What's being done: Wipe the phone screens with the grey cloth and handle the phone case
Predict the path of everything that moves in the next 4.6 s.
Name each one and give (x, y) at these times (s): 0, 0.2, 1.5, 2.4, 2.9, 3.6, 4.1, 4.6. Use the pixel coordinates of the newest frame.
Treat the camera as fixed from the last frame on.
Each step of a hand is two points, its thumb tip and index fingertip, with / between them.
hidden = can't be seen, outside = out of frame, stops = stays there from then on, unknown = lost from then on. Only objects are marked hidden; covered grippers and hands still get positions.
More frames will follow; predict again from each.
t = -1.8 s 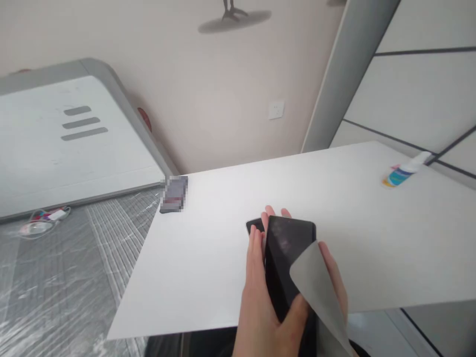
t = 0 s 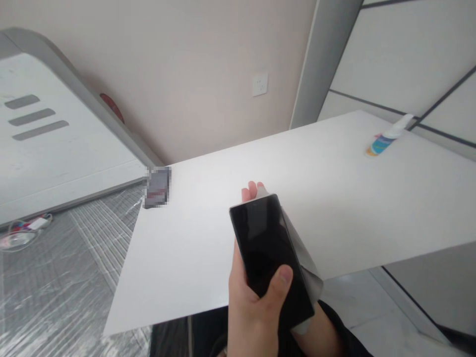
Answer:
black smartphone: (271, 260) (246, 254) (224, 265) (230, 244) (236, 290) (229, 247) (218, 263) (222, 250)
grey cleaning cloth: (305, 268) (286, 262) hidden (226, 256) (226, 244) (229, 257) (281, 287) (307, 203)
left hand: (287, 253)/(248, 216) (260, 247)/(232, 221) (212, 244)/(228, 227) (189, 242)/(237, 235) (176, 259)/(211, 251) (188, 249)/(226, 238) (213, 243)/(209, 228) (219, 237)/(198, 218)

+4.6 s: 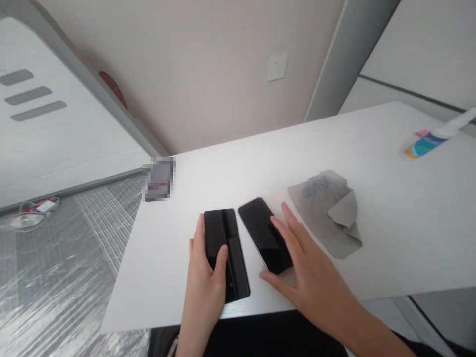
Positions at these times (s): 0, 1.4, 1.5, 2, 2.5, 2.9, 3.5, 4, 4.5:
smartphone with silver edges: (266, 235) (290, 283) (292, 288) (299, 288) (297, 290) (300, 299) (315, 318) outside outside
clear phone case: hidden (288, 283) (291, 288) (298, 288) (295, 289) (298, 299) (313, 318) outside outside
left hand: (224, 241)/(202, 216) (272, 297)/(282, 289) (271, 309)/(285, 286) (282, 330)/(295, 288) (280, 336)/(291, 288) (280, 344)/(294, 294) outside/(300, 299) outside/(328, 353) outside
right hand: (266, 261)/(274, 218) (312, 296)/(295, 243) (312, 288)/(289, 242) (313, 279)/(286, 246) (314, 282)/(289, 248) (313, 295)/(291, 259) (326, 302)/(291, 272) (350, 310)/(294, 315) (336, 307)/(296, 320)

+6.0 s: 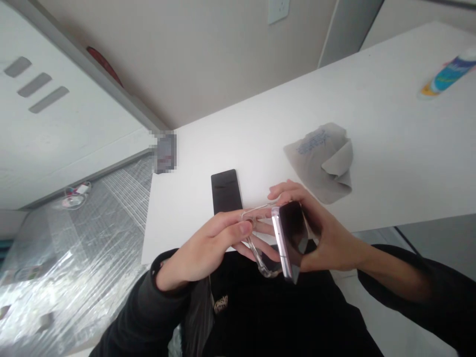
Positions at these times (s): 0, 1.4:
smartphone with silver edges: (292, 238) (255, 210)
clear phone case: (262, 240) (248, 166)
left hand: (260, 223)/(286, 213) (226, 187)/(270, 187)
right hand: (275, 261)/(277, 214) (341, 141)/(348, 151)

